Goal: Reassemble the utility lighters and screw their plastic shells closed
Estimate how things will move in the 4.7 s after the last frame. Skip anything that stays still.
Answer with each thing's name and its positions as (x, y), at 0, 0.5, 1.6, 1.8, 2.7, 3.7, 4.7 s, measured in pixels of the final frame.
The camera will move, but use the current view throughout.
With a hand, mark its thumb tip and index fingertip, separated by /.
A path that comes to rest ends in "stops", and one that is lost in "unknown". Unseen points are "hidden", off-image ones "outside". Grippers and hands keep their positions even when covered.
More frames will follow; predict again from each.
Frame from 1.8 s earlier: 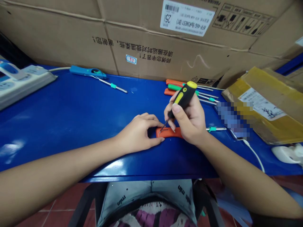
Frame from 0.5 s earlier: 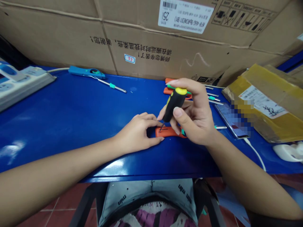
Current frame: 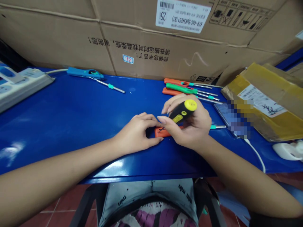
black and yellow screwdriver: (178, 114) (176, 109) (177, 107) (179, 112) (179, 110) (179, 111) (179, 114)
orange utility lighter: (168, 132) (179, 132) (179, 131) (179, 132) (178, 132) (178, 132) (175, 133)
right hand: (159, 122)/(167, 113) (178, 112)/(169, 92) (178, 112)/(165, 87) (172, 119)/(167, 101) (180, 114)/(169, 89) (174, 119)/(166, 96) (169, 125)/(168, 105)

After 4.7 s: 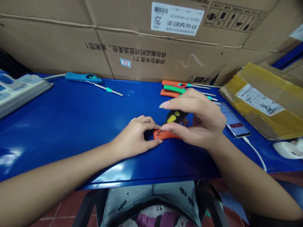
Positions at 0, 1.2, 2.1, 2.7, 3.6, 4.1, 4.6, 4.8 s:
black and yellow screwdriver: (174, 117) (166, 117) (170, 114) (171, 117) (169, 116) (181, 89) (134, 95) (130, 99)
orange utility lighter: (173, 135) (175, 134) (178, 133) (175, 137) (174, 136) (180, 136) (175, 136) (174, 136)
left hand: (160, 139)/(162, 133) (160, 139)/(160, 134) (161, 140)/(162, 131) (160, 140)/(161, 134) (160, 141)/(160, 135) (157, 143)/(162, 133) (156, 144)/(162, 133) (161, 145)/(163, 131)
right hand: (164, 129)/(162, 109) (170, 124)/(157, 107) (178, 116)/(159, 100) (164, 127)/(157, 109) (165, 123)/(158, 106) (190, 83)/(195, 65) (137, 100)/(125, 101) (132, 101)/(124, 101)

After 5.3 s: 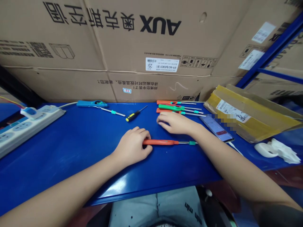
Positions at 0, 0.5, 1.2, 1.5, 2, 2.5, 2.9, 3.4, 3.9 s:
orange utility lighter: (168, 143) (161, 133) (162, 129) (161, 129) (163, 128) (157, 121) (170, 111) (180, 103) (178, 102)
left hand: (148, 145)/(149, 143) (141, 135)/(142, 132) (155, 134)/(150, 128) (155, 133)/(149, 129) (155, 133)/(152, 127) (151, 126)/(146, 122) (161, 116)/(157, 112) (175, 110)/(171, 103) (172, 110)/(170, 101)
right hand: (160, 123)/(159, 125) (182, 134)/(180, 133) (173, 128)/(173, 128) (171, 127)/(172, 128) (170, 127)/(171, 128) (177, 111)/(179, 114) (186, 104)/(185, 102) (175, 116)/(176, 110) (175, 117)/(175, 109)

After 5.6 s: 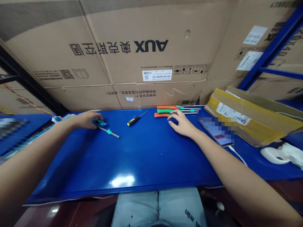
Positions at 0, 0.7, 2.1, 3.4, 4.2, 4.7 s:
blue lighter shell cover half: (98, 122) (155, 136) (145, 122) (141, 127) stops
blue lighter shell base half: (98, 124) (155, 140) (152, 144) (154, 145) (151, 147) (156, 149)
metal lighter nozzle with wired igniter: (109, 132) (165, 141) (169, 130) (175, 127) stops
green lighter trigger: hidden (155, 136) (157, 138) hidden (161, 139) (159, 133)
left hand: (94, 125)/(103, 121) (153, 143)/(155, 134) (145, 128)/(146, 120) (151, 142)/(151, 142) (149, 138)/(150, 135) (151, 148)/(153, 146)
right hand: (170, 122)/(168, 122) (165, 147)/(168, 141) (165, 134)/(169, 133) (158, 141)/(158, 143) (162, 141)/(159, 139) (163, 132)/(159, 131)

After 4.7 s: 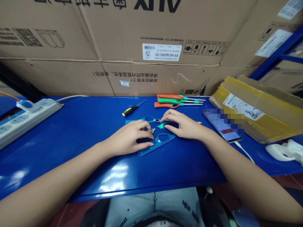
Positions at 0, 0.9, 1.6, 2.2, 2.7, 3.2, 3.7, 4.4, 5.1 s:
metal lighter nozzle with wired igniter: (189, 122) (189, 122) (189, 122) (189, 122) (189, 122) (189, 122) (189, 122) (184, 124) (180, 123)
green lighter trigger: (161, 126) (161, 127) (160, 129) (168, 117) (168, 118) (160, 124) (155, 130) (153, 130) (161, 129)
clear lighter fuel tank: (147, 131) (146, 128) (141, 128) (145, 128) stops
left hand: (152, 145)/(153, 141) (154, 140)/(156, 135) (145, 133)/(146, 130) (152, 150)/(152, 144) (154, 144)/(154, 136) (154, 134)/(156, 124) (156, 135)/(159, 128) (157, 133)/(155, 128) (155, 147)/(158, 129)
right hand: (166, 126)/(161, 124) (163, 123)/(166, 125) (164, 132)/(160, 129) (162, 119)/(163, 120) (166, 112)/(165, 115) (156, 128)/(159, 121) (151, 134)/(154, 123) (161, 124)/(162, 127) (166, 129)/(170, 133)

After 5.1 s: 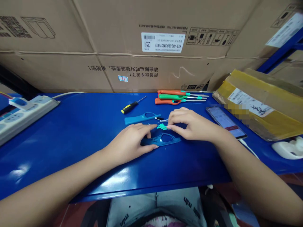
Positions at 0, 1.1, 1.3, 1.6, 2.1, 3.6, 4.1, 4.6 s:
metal lighter nozzle with wired igniter: (184, 121) (187, 121) (186, 123) (188, 126) (186, 140) (187, 142) (188, 140) (190, 140)
green lighter trigger: (162, 127) (150, 129) (145, 130) (145, 126) (148, 126) (165, 130) (166, 130) (163, 133)
left hand: (156, 146)/(159, 127) (150, 124)/(153, 126) (144, 123)/(151, 128) (143, 119)/(149, 122) (150, 121)/(153, 122) (146, 150)/(149, 150) (151, 134)/(152, 134) (155, 132)/(156, 132)
right hand: (168, 127)/(172, 131) (177, 123)/(179, 124) (175, 128)/(176, 126) (176, 132)/(178, 128) (179, 150)/(180, 145) (163, 133)/(164, 130) (162, 133)/(163, 131) (160, 137)/(159, 133)

